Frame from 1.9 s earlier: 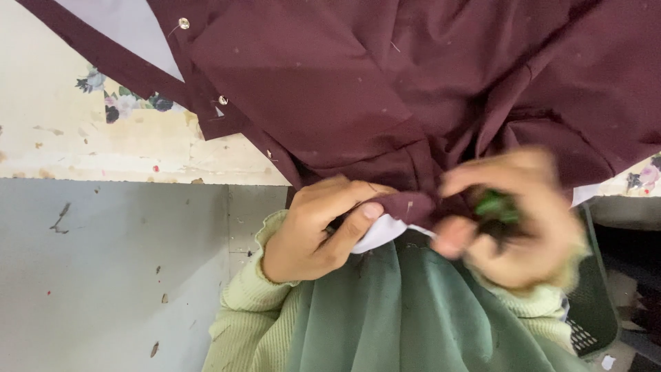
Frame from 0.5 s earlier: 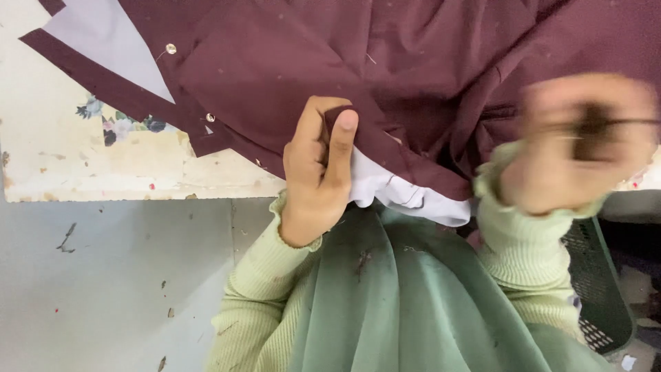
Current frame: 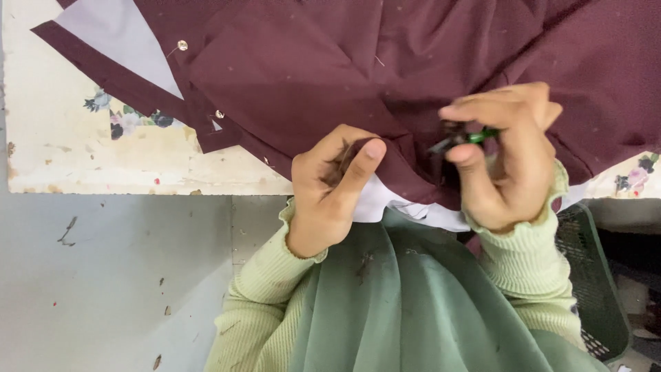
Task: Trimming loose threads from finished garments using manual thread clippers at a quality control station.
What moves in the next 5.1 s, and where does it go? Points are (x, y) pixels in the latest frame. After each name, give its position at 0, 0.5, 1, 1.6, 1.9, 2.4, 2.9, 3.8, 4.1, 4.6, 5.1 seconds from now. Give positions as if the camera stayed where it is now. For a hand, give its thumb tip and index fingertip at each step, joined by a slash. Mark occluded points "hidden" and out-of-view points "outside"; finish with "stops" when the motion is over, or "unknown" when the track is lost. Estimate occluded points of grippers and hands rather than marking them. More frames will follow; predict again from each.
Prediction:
green-handled thread clippers: (467, 137) (440, 150) (501, 188) (576, 160) (491, 184) (471, 182) (565, 188) (591, 202) (484, 191) (458, 187) (467, 171)
left hand: (375, 147)/(379, 157) (368, 146)/(371, 161) (385, 148)/(355, 177) (367, 141)/(374, 116) (367, 154)/(369, 154) (373, 162)/(368, 170) (391, 163)/(380, 171) (412, 189)/(372, 210) (399, 186)/(377, 207) (407, 198)/(403, 203) (400, 196)/(382, 209)
right hand: (465, 147)/(455, 116) (442, 140)/(428, 141) (497, 152)/(486, 174) (563, 155)/(587, 127) (475, 174)/(475, 163) (456, 173)/(450, 171) (540, 151)/(506, 176) (529, 211)/(531, 170) (480, 207)/(477, 170) (454, 184)/(445, 180) (451, 182)/(451, 162)

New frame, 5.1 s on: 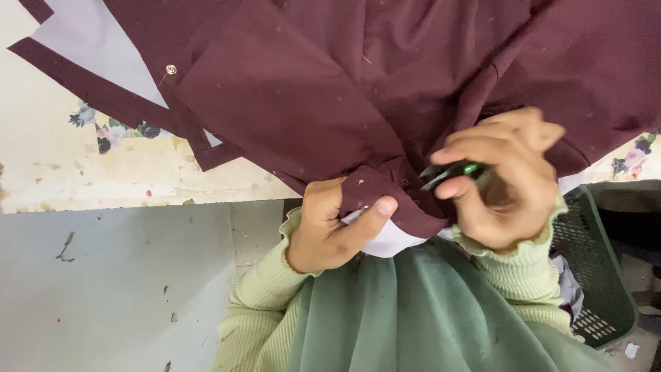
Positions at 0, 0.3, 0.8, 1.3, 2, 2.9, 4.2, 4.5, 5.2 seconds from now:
green-handled thread clippers: (456, 172) (453, 184) (510, 178) (501, 209) (468, 229) (408, 214) (426, 197) (438, 192) (491, 230)
maroon buttoned shirt with gray inside: (415, 103) (416, 103) (421, 103) (420, 105) (419, 109) (398, 107) (411, 99) stops
left hand: (389, 201)/(372, 214) (392, 204)/(393, 210) (399, 206)/(393, 210) (405, 240)/(407, 241) (385, 245)/(386, 229) (380, 227)/(372, 221) (396, 221)/(394, 207) (393, 219)/(392, 205) (390, 212)/(388, 195)
right hand: (440, 184)/(440, 161) (444, 206)/(432, 177) (479, 199)/(474, 173) (512, 212)/(492, 183) (428, 248)/(432, 194) (418, 213)/(403, 201) (434, 200)/(431, 186) (440, 195)/(432, 181) (437, 243)/(456, 196)

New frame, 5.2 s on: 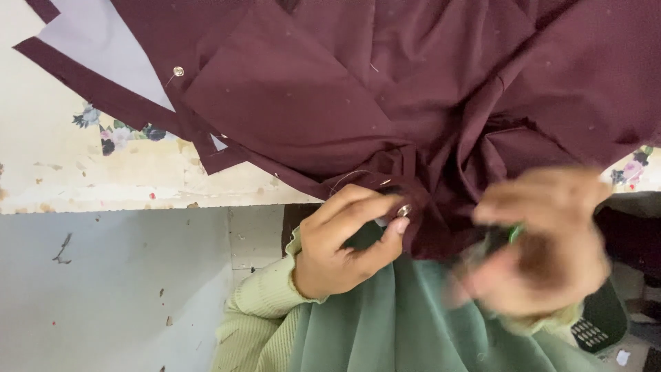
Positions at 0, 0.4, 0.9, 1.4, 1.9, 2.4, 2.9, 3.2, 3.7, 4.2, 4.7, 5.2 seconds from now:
green-handled thread clippers: (504, 237) (520, 221) (503, 258) (539, 273) (650, 224) (618, 245) (589, 245) (571, 245) (536, 244) (460, 244) (507, 327) (510, 263)
maroon buttoned shirt with gray inside: (421, 109) (427, 114) (443, 129) (454, 112) (466, 122) (458, 128) (429, 112) (442, 126) (427, 132) (425, 133) (421, 135) (412, 137)
left hand: (403, 218)/(401, 202) (408, 213)/(417, 200) (426, 238)/(427, 228) (426, 230)/(349, 179) (260, 209)/(277, 201) (386, 232)/(378, 190) (290, 169)/(290, 179) (383, 212)/(371, 204) (375, 248)/(358, 235) (381, 254)/(360, 245) (380, 268)/(390, 276) (371, 254)/(380, 268)
right hand: (450, 250)/(468, 203) (452, 217)/(450, 211) (444, 236)/(449, 211) (532, 236)/(539, 196) (603, 210)/(609, 175) (568, 243)/(553, 234) (600, 164)/(585, 180) (602, 258)/(581, 233) (500, 289)/(504, 226) (476, 242)/(474, 229) (418, 294)/(448, 271) (469, 283)/(470, 247)

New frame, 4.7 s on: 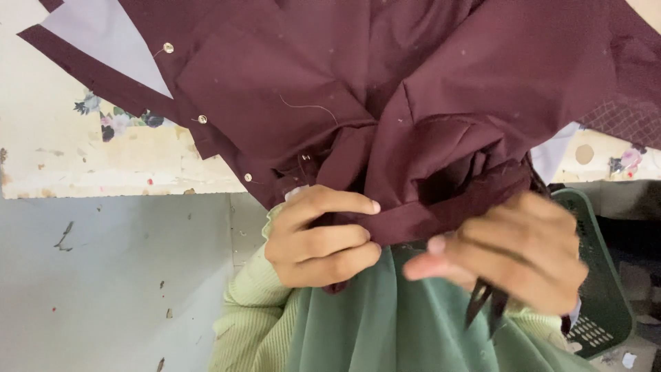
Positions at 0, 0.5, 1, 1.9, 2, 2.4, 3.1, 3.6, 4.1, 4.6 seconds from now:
green-handled thread clippers: (489, 297) (493, 234) (464, 243) (517, 254) (549, 268) (479, 260) (433, 222) (480, 229) (489, 246) (503, 218)
maroon buttoned shirt with gray inside: (403, 103) (395, 107) (385, 107) (403, 107) (402, 109) (397, 114) (390, 115) (393, 113) (395, 108) (413, 107)
left hand: (362, 234)/(374, 247) (354, 222)/(364, 240) (348, 229)/(357, 238) (402, 189)/(355, 223) (404, 193)/(353, 225) (396, 201)/(393, 216) (395, 205)/(394, 223) (397, 200)/(396, 219) (394, 188)/(394, 206) (391, 173)/(381, 196)
right hand: (404, 269)/(431, 242) (452, 254)/(455, 221) (429, 261)/(422, 221) (449, 277)/(494, 211) (471, 308)/(519, 224) (433, 282)/(447, 222) (428, 224)/(432, 206) (439, 248)/(442, 216) (476, 256)/(482, 232) (479, 233)/(474, 217)

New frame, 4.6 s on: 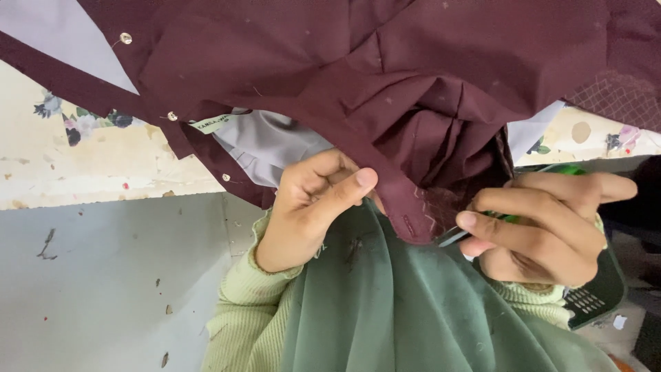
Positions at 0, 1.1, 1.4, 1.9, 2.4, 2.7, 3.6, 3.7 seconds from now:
green-handled thread clippers: (494, 217) (485, 187) (493, 213) (484, 244) (509, 216) (489, 209) (575, 173) hidden
maroon buttoned shirt with gray inside: (393, 98) (392, 96) (396, 94) (382, 88) (383, 85) (378, 87) (387, 90) (395, 92)
left hand: (371, 175)/(362, 199) (401, 198)/(403, 186) (406, 201)/(408, 190) (406, 213)/(407, 203) (401, 209)/(411, 200) (402, 213)/(411, 200) (380, 192)/(363, 188) (332, 170)/(319, 179)
right hand: (469, 235)/(463, 216) (496, 183)/(504, 175) (458, 218)/(473, 184) (432, 189)/(433, 200) (483, 242)/(487, 199) (458, 220)/(457, 201) (541, 159)/(540, 150) (601, 157)/(632, 127)

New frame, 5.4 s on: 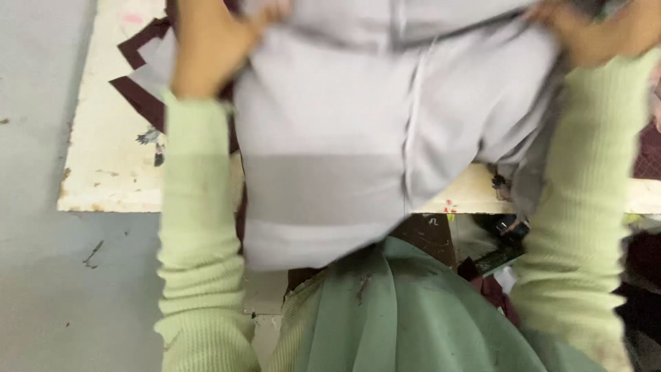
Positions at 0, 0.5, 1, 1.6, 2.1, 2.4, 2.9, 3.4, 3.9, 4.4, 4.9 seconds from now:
green-handled thread clippers: hidden (433, 106) (456, 187) (443, 176) (476, 207) (487, 225) (480, 179) (485, 232) (491, 229) (468, 236) (465, 216)
maroon buttoned shirt with gray inside: (393, 119) (435, 124) (462, 107) (456, 112) (461, 115) (459, 114) (464, 118) (462, 116) (447, 116) (447, 116) (457, 114)
left hand: (297, 32)/outside (400, 114)/(389, 107) (412, 171)/(388, 167) (412, 183)/(380, 170) (411, 179)/(379, 172) (406, 182)/(377, 168) (412, 190)/(381, 170) (412, 187)/(382, 166) (402, 193)/(374, 177) (406, 192)/(375, 171) (409, 190)/(381, 171)
right hand: (516, 31)/outside (424, 118)/(428, 89) (417, 173)/(419, 157) (445, 175)/(452, 161) (433, 182)/(442, 173) (453, 241)/(456, 193) (463, 187)/(458, 182) (433, 238)/(470, 195) (436, 236)/(457, 197) (444, 216)/(436, 205) (413, 199)/(436, 180)

